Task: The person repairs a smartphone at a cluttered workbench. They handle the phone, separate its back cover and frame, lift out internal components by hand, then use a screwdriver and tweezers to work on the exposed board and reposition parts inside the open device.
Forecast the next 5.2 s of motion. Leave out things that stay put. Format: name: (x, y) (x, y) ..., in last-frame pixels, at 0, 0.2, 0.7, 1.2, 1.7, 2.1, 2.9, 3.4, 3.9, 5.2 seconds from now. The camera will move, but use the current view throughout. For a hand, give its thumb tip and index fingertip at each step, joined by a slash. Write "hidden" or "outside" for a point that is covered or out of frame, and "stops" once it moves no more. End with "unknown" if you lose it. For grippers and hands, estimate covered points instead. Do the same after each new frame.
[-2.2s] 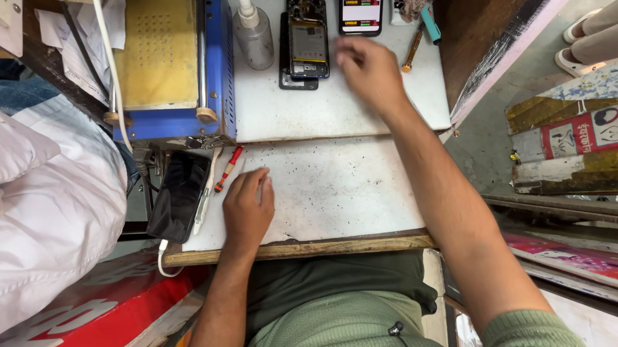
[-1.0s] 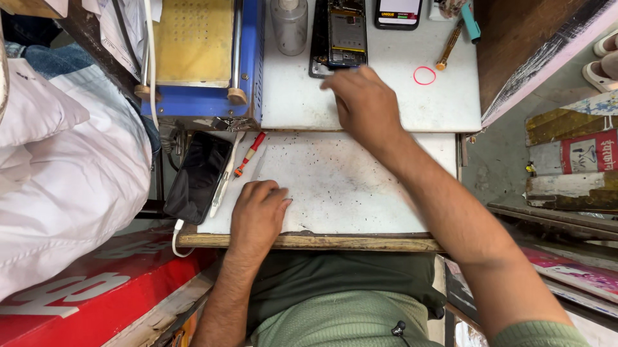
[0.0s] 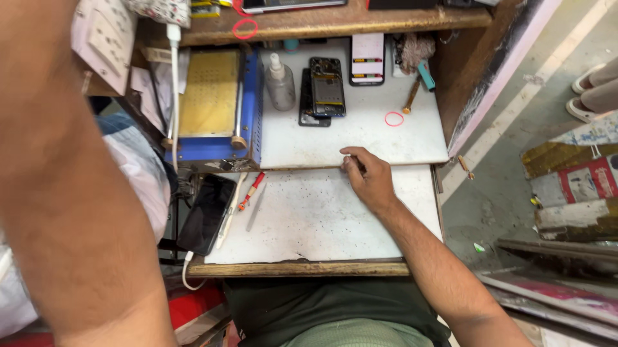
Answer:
black smartphone: hidden hidden hidden (328, 181) (335, 178) (342, 182) (348, 191) (354, 196) (292, 183) (319, 197)
dark grey wallet flip case: hidden hidden hidden (299, 181) (302, 164) (311, 164) (319, 168) (328, 169) (348, 175) (397, 125)
left hand: (151, 68)/(102, 35) (136, 58)/outside (245, 80)/outside (318, 153)/(311, 129) (339, 212)/(314, 164) (337, 216)/(318, 168) (348, 222)/(325, 171) (346, 226)/(338, 179) (286, 198)/(299, 179) (320, 206)/(300, 171)
right hand: (348, 160)/(344, 152) (348, 159)/(342, 151) (351, 142)/(350, 125) (348, 174)/(331, 173) (348, 190)/(340, 166) (365, 178)/(351, 164) (369, 185)/(359, 175) (376, 164)/(361, 172) (388, 164)/(377, 162) (331, 199)/(325, 176)

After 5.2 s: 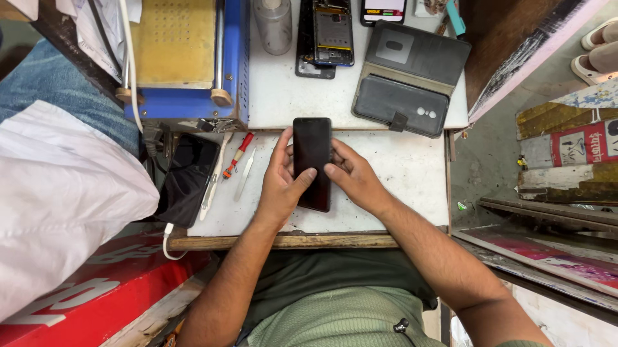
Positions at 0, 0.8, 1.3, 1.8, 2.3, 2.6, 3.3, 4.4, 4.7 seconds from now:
black smartphone: (312, 162) (339, 161) (346, 169) (348, 171) (348, 171) (348, 171) (348, 171) (353, 154) (354, 152)
left hand: (314, 173)/(291, 130) (346, 204)/(333, 169) (238, 163)/(230, 154) (204, 134)/(193, 127) (209, 131)/(193, 126) (208, 132)/(194, 135) (348, 159)/(348, 138) (351, 160)/(348, 146) (349, 161)/(347, 146)
right hand: (327, 165)/(320, 137) (354, 143)/(348, 140) (358, 138)/(340, 137) (365, 140)/(340, 140) (365, 145)/(341, 140) (365, 145)/(342, 142) (365, 150)/(343, 143) (364, 151)/(348, 148) (363, 152)/(348, 149)

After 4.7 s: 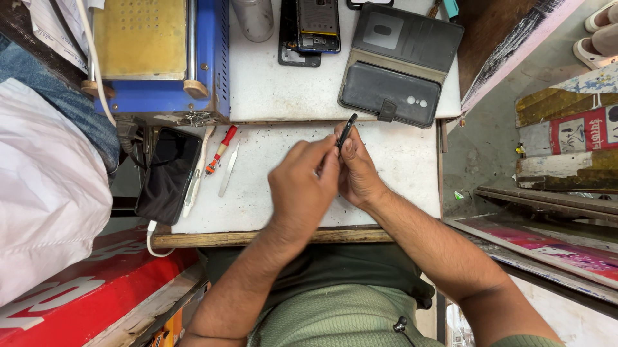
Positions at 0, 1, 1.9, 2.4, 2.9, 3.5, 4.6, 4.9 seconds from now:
black smartphone: (342, 141) (341, 143) (328, 165) (346, 158) (343, 161) (341, 163) (336, 163) (336, 163)
black phone with white charging cable: (169, 176) (169, 176) (169, 176) (169, 176) (169, 176) (172, 170) (199, 168) (199, 168)
left hand: (335, 150)/(332, 135) (332, 147)/(330, 133) (182, 128)/(181, 120) (171, 117)/(159, 106) (144, 172)/(141, 164) (157, 176)/(149, 173) (185, 123)/(172, 125) (176, 119)/(168, 126)
right hand: (350, 141)/(337, 138) (350, 141)/(336, 140) (343, 140)/(329, 143) (354, 118)/(306, 120) (351, 120)/(309, 122) (348, 122)/(307, 124) (345, 126)/(310, 125) (345, 125)/(311, 126)

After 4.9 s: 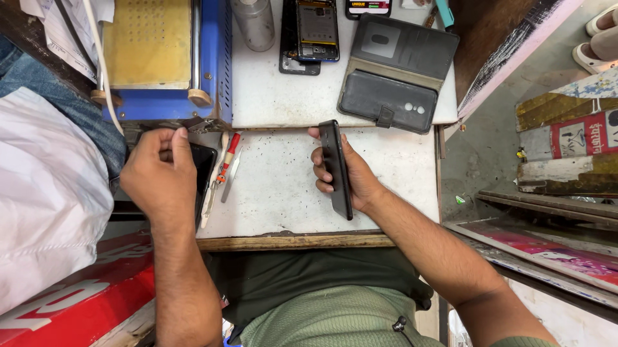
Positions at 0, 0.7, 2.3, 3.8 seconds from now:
black smartphone: (336, 170) (335, 171) (322, 169) (323, 169)
left hand: (181, 126)/(174, 133) (188, 152)/(183, 148) unknown
right hand: (345, 133)/(312, 134) (349, 135)/(333, 147) (332, 142)/(318, 130) (332, 142)/(319, 131)

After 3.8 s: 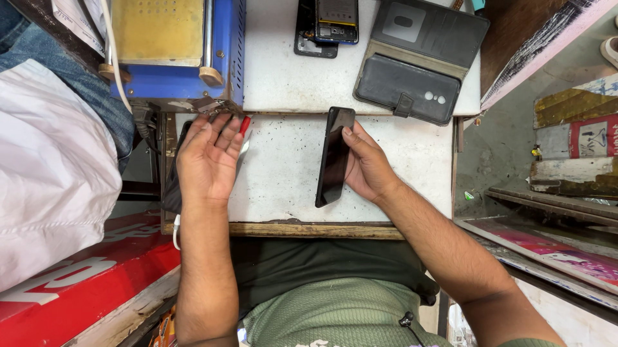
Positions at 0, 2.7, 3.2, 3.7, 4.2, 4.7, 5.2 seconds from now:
right hand: (345, 130)/(332, 118) (344, 132)/(330, 120) (343, 132)/(329, 120) (344, 133)/(335, 126) (347, 134)/(340, 132) (346, 133)/(338, 132) (347, 133)/(335, 129)

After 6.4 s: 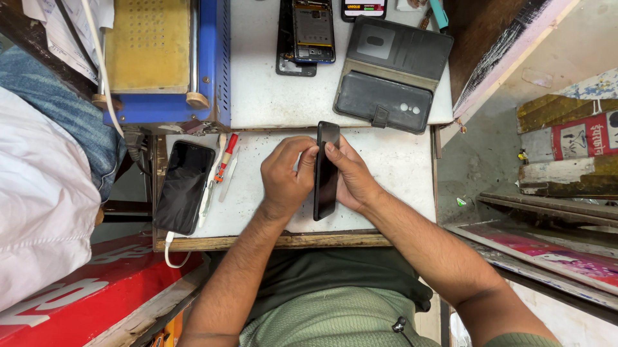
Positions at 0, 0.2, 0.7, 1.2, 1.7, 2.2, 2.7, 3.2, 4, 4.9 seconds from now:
left hand: (316, 145)/(312, 144) (317, 145)/(315, 144) (311, 145)/(312, 142) (313, 145)/(313, 142) (318, 142)/(316, 142) (305, 139)/(307, 136) outside outside (301, 145)/(303, 146) (298, 150)/(298, 146)
right hand: (329, 143)/(320, 140) (328, 142)/(319, 139) (329, 143)/(318, 137) (330, 142)/(321, 138) (332, 139)/(322, 134) (332, 141)/(320, 131) (330, 140)/(326, 140) (326, 141)/(318, 132) (322, 145)/(319, 133) (318, 152)/(321, 142)

